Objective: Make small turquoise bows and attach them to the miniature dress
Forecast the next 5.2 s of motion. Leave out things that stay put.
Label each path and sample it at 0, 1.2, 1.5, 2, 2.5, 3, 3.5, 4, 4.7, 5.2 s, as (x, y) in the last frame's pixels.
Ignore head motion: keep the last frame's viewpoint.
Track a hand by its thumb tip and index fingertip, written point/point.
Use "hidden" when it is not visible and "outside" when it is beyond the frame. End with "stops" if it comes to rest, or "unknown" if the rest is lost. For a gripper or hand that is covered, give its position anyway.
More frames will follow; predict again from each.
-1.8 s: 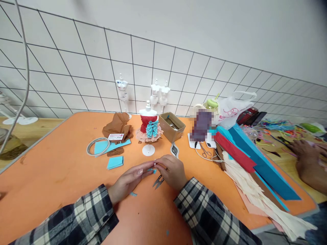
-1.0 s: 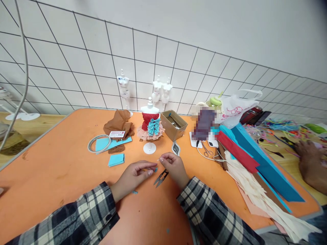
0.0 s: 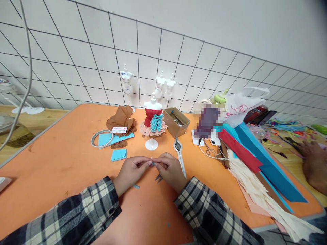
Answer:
left hand: (153, 162)/(153, 164) (151, 166)/(152, 169) (151, 168)/(150, 174) (153, 167)/(155, 169) (153, 165)/(154, 168) (153, 166)/(155, 169) (154, 165)/(155, 168) (154, 163)/(156, 166) stops
right hand: (156, 164)/(151, 161) (155, 166)/(152, 164) (156, 167)/(154, 167) (160, 161)/(160, 162) (181, 136)/(180, 136) (182, 119)/(181, 120) (185, 120)/(179, 120) (187, 119)/(184, 114) (156, 159)/(152, 159) (157, 160)/(155, 161)

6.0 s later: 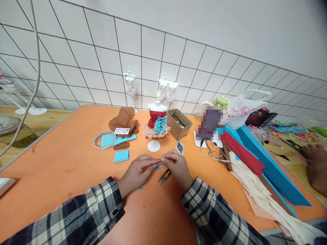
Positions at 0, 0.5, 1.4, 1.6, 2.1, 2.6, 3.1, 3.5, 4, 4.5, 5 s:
small turquoise bow: (159, 167) (157, 166) (156, 167) (156, 170) (156, 164) (154, 159) (152, 164) (152, 165) (154, 162) (151, 152) (151, 154)
left hand: (156, 166)/(161, 163) (149, 154)/(151, 151) (155, 160)/(157, 167) (158, 166)/(157, 169) (154, 160)/(156, 162) (154, 160)/(153, 152) (155, 162)/(154, 151) (153, 163)/(154, 150) (153, 159)/(151, 149) (150, 154)/(152, 155) (153, 157)/(152, 158)
right hand: (162, 159)/(160, 161) (160, 169)/(164, 143) (163, 164)/(165, 149) (163, 165)/(163, 153) (164, 163)/(162, 151) (161, 171)/(158, 157) (159, 169)/(156, 162) (159, 166)/(155, 164) (161, 165)/(154, 162) (161, 166)/(154, 152) (159, 172)/(152, 157)

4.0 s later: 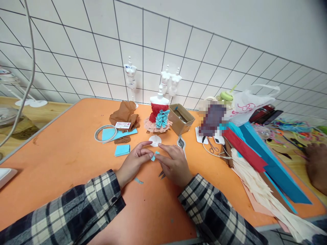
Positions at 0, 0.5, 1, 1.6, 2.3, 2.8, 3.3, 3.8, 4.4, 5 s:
small turquoise bow: (154, 157) (152, 147) (151, 149) (151, 152) (158, 162) (158, 159) (158, 153) (158, 156) stops
left hand: (153, 154)/(152, 143) (151, 148)/(153, 150) (153, 152)/(152, 152) (155, 154)/(154, 155) (160, 163)/(158, 166) (159, 162)/(159, 163) (159, 156)/(156, 157) (160, 159)/(157, 163) stops
right hand: (162, 160)/(154, 156) (162, 160)/(155, 147) (159, 166)/(153, 151) (160, 163)/(155, 153) (163, 160)/(159, 163) (163, 159)/(160, 160) (163, 156)/(160, 156) (162, 158)/(160, 159) (160, 158)/(161, 160) (159, 159)/(160, 162)

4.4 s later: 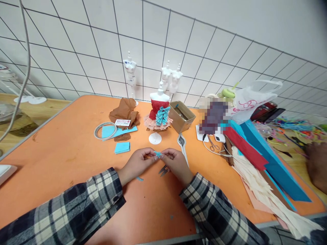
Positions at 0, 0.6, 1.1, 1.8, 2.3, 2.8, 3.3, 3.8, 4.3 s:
left hand: (159, 157)/(156, 160) (159, 157)/(156, 159) (159, 158)/(156, 161) (160, 159)/(156, 160) (160, 156)/(156, 158) (157, 152)/(158, 153) (155, 154)/(155, 154) (156, 153)/(155, 147) (157, 156)/(154, 148)
right hand: (160, 156)/(161, 158) (159, 157)/(160, 159) (162, 157)/(160, 156) (161, 157)/(161, 160) (161, 158)/(159, 156) (161, 153)/(164, 158) (161, 155)/(163, 151) (160, 155)/(161, 153) (161, 154)/(161, 154)

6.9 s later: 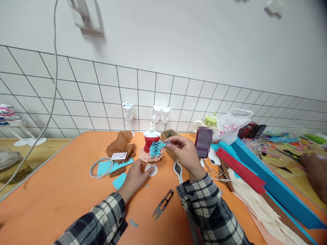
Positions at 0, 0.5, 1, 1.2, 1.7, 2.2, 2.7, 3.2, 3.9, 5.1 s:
left hand: (151, 167)/(148, 161) (154, 165)/(156, 162) (155, 167)/(156, 165) (155, 167)/(156, 168) (155, 168)/(156, 167) (155, 168)/(156, 170) (155, 167)/(155, 170) (152, 164)/(153, 164) (149, 164)/(150, 166) (153, 167)/(156, 165)
right hand: (166, 145)/(165, 142) (159, 141)/(162, 140) (160, 143)/(162, 139) (160, 145)/(158, 143) (163, 143)/(166, 138) (162, 146)/(161, 146) (169, 146)/(171, 134) (173, 188)/(165, 185) (172, 185)/(165, 184) (159, 187)/(154, 171)

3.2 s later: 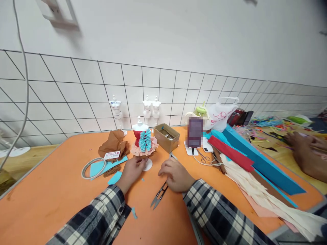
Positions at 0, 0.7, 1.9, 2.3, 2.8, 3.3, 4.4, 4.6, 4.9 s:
black thread snips: (160, 195) (160, 195) (160, 195) (160, 195) (158, 186) (153, 199) (139, 199) (144, 213) (151, 188)
white tape roll: (93, 168) (93, 168) (93, 168) (93, 168) (93, 168) (93, 168) (101, 166) (97, 167) (95, 159)
small turquoise scrap strip: (134, 213) (134, 213) (134, 213) (134, 213) (134, 213) (134, 213) (134, 213) (139, 206) (144, 197)
left hand: (146, 159)/(147, 160) (143, 159)/(144, 161) (147, 162)/(150, 160) (147, 161)/(150, 161) (140, 161)/(138, 164) (119, 176)/(110, 181) (107, 167)/(110, 164) (100, 174)/(97, 173) (93, 166)/(95, 166)
right hand: (168, 178)/(160, 176) (168, 176)/(160, 176) (154, 179)/(146, 164) (154, 178)/(149, 164) (162, 189)/(158, 185) (154, 196)/(153, 196) (136, 204)/(133, 195) (143, 210)/(137, 207) (154, 187)/(148, 185)

